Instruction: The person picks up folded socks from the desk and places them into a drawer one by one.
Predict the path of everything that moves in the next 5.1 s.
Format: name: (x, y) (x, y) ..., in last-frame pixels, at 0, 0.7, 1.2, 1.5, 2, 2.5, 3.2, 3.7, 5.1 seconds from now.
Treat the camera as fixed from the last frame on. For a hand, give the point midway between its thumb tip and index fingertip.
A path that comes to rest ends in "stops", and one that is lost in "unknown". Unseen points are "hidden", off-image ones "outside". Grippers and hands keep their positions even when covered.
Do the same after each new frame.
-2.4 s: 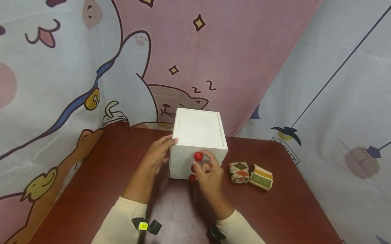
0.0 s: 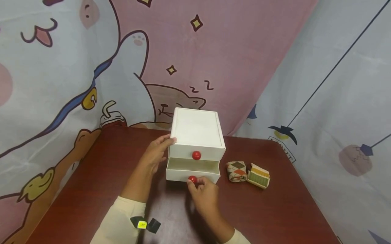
white drawer with red knob: (192, 176) (193, 188) (193, 192) stops
right hand: (194, 184) (193, 199) (195, 205) (194, 205) (206, 214) (238, 193) (265, 173) (268, 170) (259, 177)

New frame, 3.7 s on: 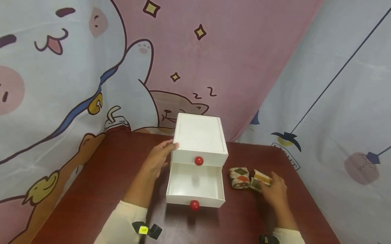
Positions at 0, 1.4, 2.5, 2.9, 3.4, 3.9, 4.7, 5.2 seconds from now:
folded green and yellow striped socks: (261, 181) (260, 185) (263, 183) (255, 183) (237, 184) (211, 181) (197, 182) (193, 183)
right hand: (271, 177) (262, 184) (268, 177) (257, 177) (238, 178) (214, 177) (199, 180) (196, 183)

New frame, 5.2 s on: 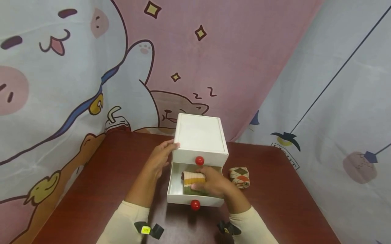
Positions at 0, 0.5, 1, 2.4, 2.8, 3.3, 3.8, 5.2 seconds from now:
white drawer with red knob: (195, 199) (195, 199) (195, 199) (195, 199) (196, 198) (196, 195) (196, 184) (196, 170)
right hand: (197, 183) (199, 184) (201, 184) (200, 208) (198, 208) (198, 204) (198, 193) (199, 175)

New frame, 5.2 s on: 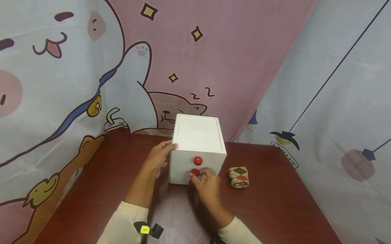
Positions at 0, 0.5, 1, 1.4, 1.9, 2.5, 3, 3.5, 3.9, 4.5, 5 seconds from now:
white drawer with red knob: (190, 180) (190, 180) (190, 180) (190, 180) (192, 181) (192, 181) (192, 184) (192, 191) (193, 198) (193, 206) (192, 211)
right hand: (197, 175) (197, 180) (197, 184) (196, 187) (196, 186) (195, 187) (195, 190) (196, 200) (194, 206) (194, 214) (195, 223)

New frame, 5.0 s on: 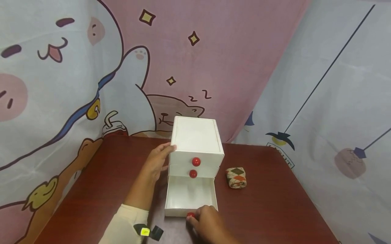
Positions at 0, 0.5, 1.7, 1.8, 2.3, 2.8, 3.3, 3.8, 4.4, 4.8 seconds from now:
right hand: (194, 223) (195, 226) (233, 184) (235, 181) (244, 171) (244, 172) (239, 176) (238, 175) (238, 172) (240, 168)

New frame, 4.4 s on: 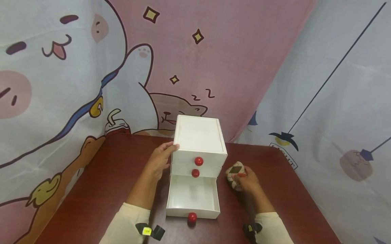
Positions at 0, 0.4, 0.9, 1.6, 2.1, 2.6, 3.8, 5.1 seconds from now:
folded beige argyle socks: (236, 175) (237, 174) (237, 173) (229, 178) (214, 186) (199, 193) (191, 197) (192, 197)
right hand: (241, 172) (243, 169) (242, 168) (232, 173) (217, 183) (200, 190) (194, 197) (195, 212)

